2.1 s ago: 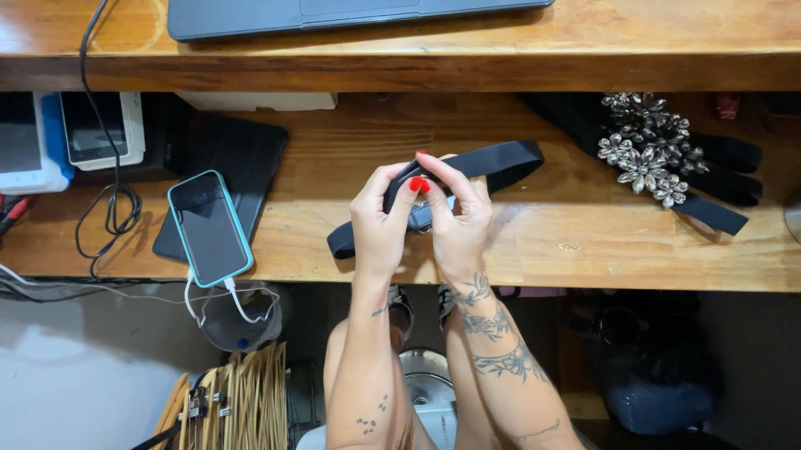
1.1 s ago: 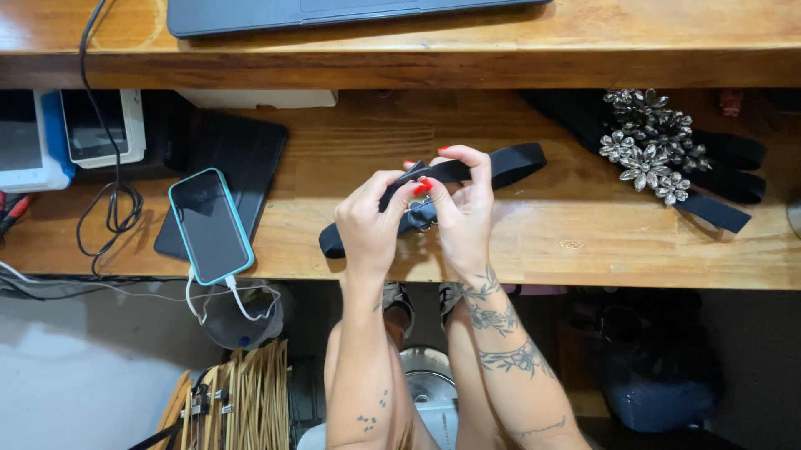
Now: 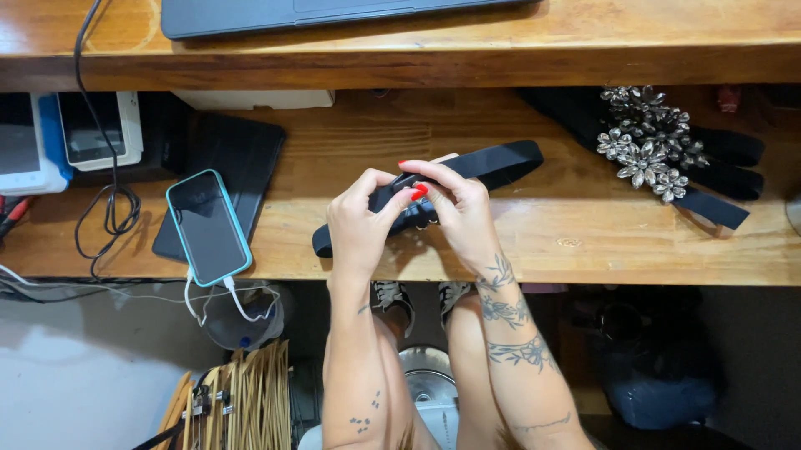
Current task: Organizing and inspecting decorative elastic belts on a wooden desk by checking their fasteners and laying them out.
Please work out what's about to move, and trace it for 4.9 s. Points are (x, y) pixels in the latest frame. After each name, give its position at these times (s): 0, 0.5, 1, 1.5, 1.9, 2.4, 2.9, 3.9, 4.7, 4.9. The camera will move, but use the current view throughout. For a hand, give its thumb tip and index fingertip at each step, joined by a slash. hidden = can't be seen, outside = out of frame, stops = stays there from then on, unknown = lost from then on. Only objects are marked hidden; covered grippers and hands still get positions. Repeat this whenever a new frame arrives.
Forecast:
black elastic belt with dark leaf-shaped jewels: (419, 212) (419, 214) (419, 213) (419, 213) (430, 201) (432, 199) (429, 205) (427, 213) stops
left hand: (415, 189)/(400, 190) (414, 181)/(402, 184) (413, 180)/(401, 188) (411, 180)/(400, 189) (412, 185)/(407, 195) (419, 194)/(408, 216) (421, 189)/(407, 207) (417, 193)/(420, 185) (415, 183)/(414, 175) (417, 183)/(415, 175)
right hand: (418, 181)/(401, 164) (418, 176)/(404, 155) (422, 172)/(431, 136) (425, 181)/(476, 175) (417, 184)/(412, 178) (425, 182)/(413, 220) (432, 176)/(431, 167) (439, 170)/(438, 168) (435, 173)/(423, 159) (437, 172)/(421, 164)

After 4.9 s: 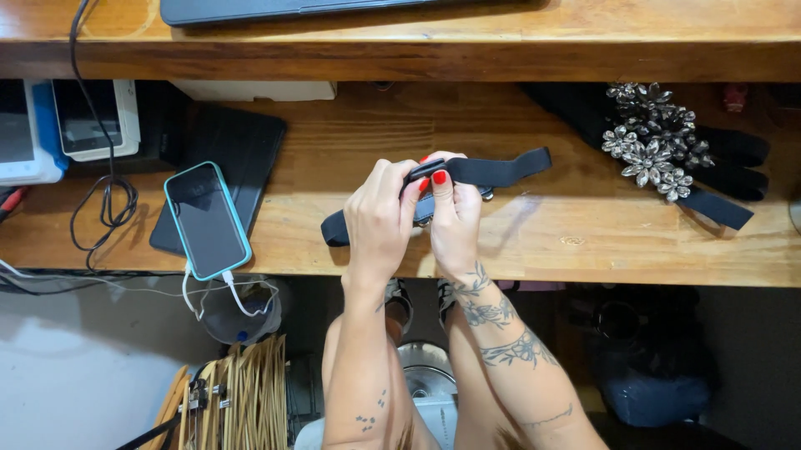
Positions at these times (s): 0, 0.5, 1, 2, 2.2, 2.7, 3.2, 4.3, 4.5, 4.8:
black elastic belt with dark leaf-shaped jewels: (425, 206) (435, 205) (449, 198) (401, 168) (389, 178) (350, 197) (337, 190) (416, 167) (413, 171) (417, 176)
left hand: (420, 178)/(418, 171) (435, 188)/(420, 184) (385, 242)/(380, 221) (288, 163)/(276, 149) (317, 155)/(251, 134) (244, 171)/(265, 154) (235, 173)/(252, 157) (350, 169)/(342, 186) (356, 171)/(350, 192) (355, 177)/(353, 198)
right hand: (440, 168)/(424, 160) (458, 167)/(452, 156) (511, 134)/(516, 122) (433, 179)/(432, 168) (424, 189)/(422, 175) (434, 194)/(436, 180) (476, 187)/(477, 165) (547, 160)/(544, 131) (545, 156)/(540, 134) (557, 154)/(554, 133)

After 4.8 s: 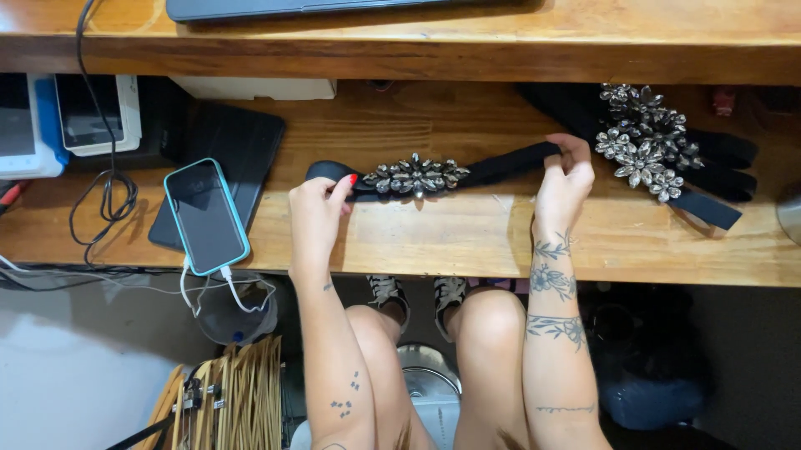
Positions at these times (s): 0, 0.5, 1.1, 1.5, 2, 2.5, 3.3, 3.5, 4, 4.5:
black elastic belt with dark leaf-shaped jewels: (416, 176) (402, 143) (369, 118) stops
black elastic belt with silver flower jewels: (640, 162) (640, 162) (640, 162) (640, 162) (653, 157) (618, 168) (541, 192) (533, 201) (493, 232) (480, 233)
left hand: (354, 177)/(351, 198) (328, 144)/(330, 147) (301, 143)/(295, 135) (305, 145)/(289, 128) (364, 148)/(363, 131) (392, 150)/(396, 134) (516, 219)/(512, 211) (532, 229)/(524, 232) (510, 235)/(497, 240) (497, 223)/(489, 233)
right hand: (553, 156)/(550, 136) (531, 140)/(529, 122) (487, 113)/(492, 91) (556, 142)/(576, 113) (627, 168)/(647, 143) (614, 167)/(627, 161) (541, 205)/(549, 194) (539, 201)/(539, 187) (493, 225)/(488, 226) (482, 205)/(476, 192)

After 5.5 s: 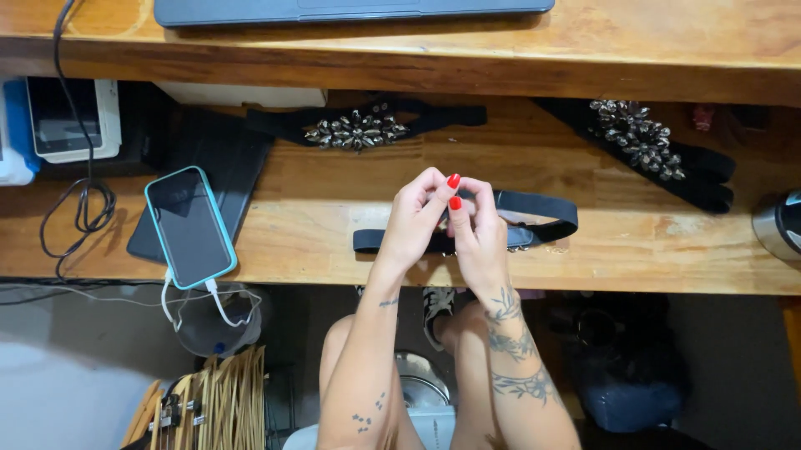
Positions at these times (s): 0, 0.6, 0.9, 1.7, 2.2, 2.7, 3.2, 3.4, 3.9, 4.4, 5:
black elastic belt with silver flower jewels: (494, 235) (492, 232) (494, 233) (474, 234) (463, 232) (458, 237) (466, 237) (475, 236) (470, 236) stops
left hand: (458, 178)/(456, 205) (471, 198)/(461, 229) (476, 198)/(465, 232) (461, 185)/(460, 220) (470, 186)/(470, 201) (452, 173)/(476, 179) (478, 190)/(488, 181) (486, 198)/(494, 187) (481, 195)/(490, 193) (473, 194)/(478, 198) (472, 209)/(464, 214)
right hand: (456, 197)/(453, 184) (469, 200)/(462, 185) (484, 202)/(465, 184) (498, 188)/(470, 185) (528, 188)/(518, 166) (478, 191)/(482, 168) (483, 193)/(489, 172) (492, 191)/(500, 169) (489, 191)/(517, 160) (484, 194)/(502, 180) (492, 187)/(504, 175)

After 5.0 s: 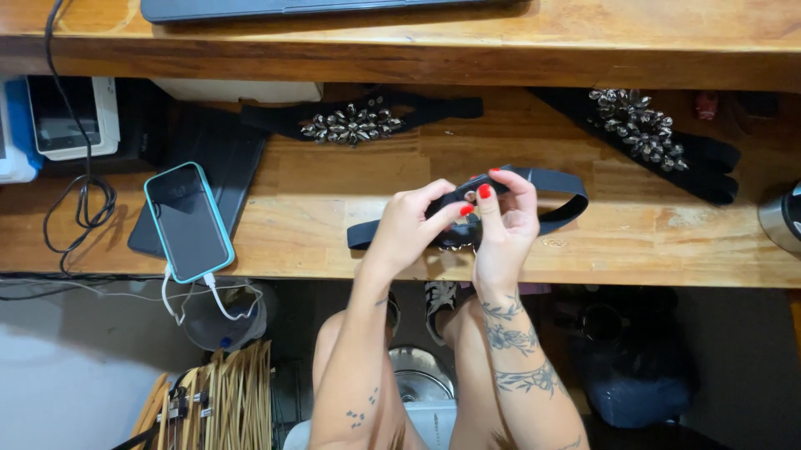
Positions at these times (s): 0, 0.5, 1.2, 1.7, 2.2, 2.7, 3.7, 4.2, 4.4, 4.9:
black elastic belt with silver flower jewels: (459, 234) (468, 234) (498, 227) (479, 219) (396, 162) (383, 146) stops
black elastic belt with dark jewel cluster: (642, 131) (642, 131) (642, 131) (642, 131) (642, 131) (642, 131) (666, 120) (591, 175) (518, 207) (472, 220)
left hand: (467, 207)/(459, 212) (385, 236)/(372, 223) (387, 236)/(408, 209) (372, 185)/(371, 186) (281, 154)/(263, 148) (267, 159)/(235, 145) (324, 154)/(298, 134) (392, 165)/(399, 155) (387, 179)/(391, 165) (439, 245)/(428, 225)
right hand: (486, 185)/(499, 172) (478, 186)/(486, 163) (580, 230)/(582, 190) (579, 203)/(567, 192) (487, 136)/(483, 148) (533, 139)/(532, 133) (636, 126)/(639, 98) (579, 183)/(558, 163) (517, 213)/(498, 204) (458, 223)/(455, 199)

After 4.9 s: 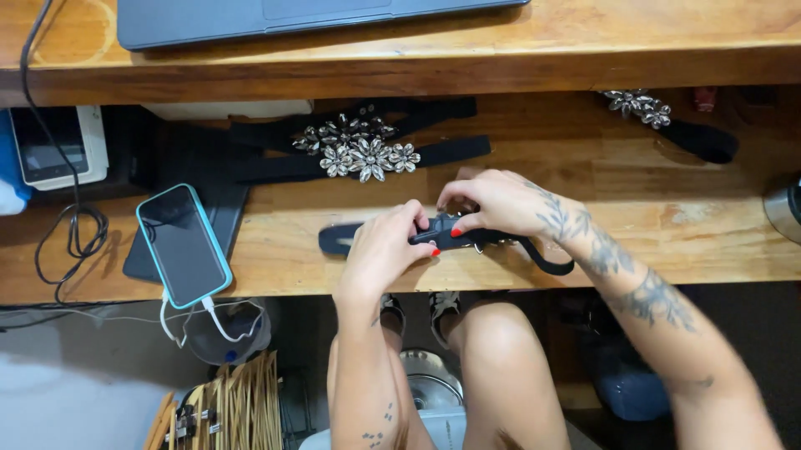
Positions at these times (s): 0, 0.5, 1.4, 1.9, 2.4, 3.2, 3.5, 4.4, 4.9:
black elastic belt with dark jewel cluster: (461, 233) (486, 225) (490, 228) (485, 230) (480, 232) (472, 236) (472, 235) (466, 231) (468, 229)
left hand: (433, 254)/(421, 233) (410, 201)/(409, 217) (449, 204)/(434, 228) (451, 220)/(422, 237) (435, 187)/(433, 213) (446, 177)/(448, 180) (443, 179)/(467, 189) (454, 191)/(458, 192) (447, 204)/(450, 207)
right hand: (451, 230)/(448, 205) (420, 198)/(419, 193) (433, 205)/(438, 176) (445, 205)/(426, 181) (493, 184)/(475, 169) (461, 193)/(484, 160) (453, 197)/(467, 176) (467, 190)/(533, 163) (467, 206)/(490, 187)

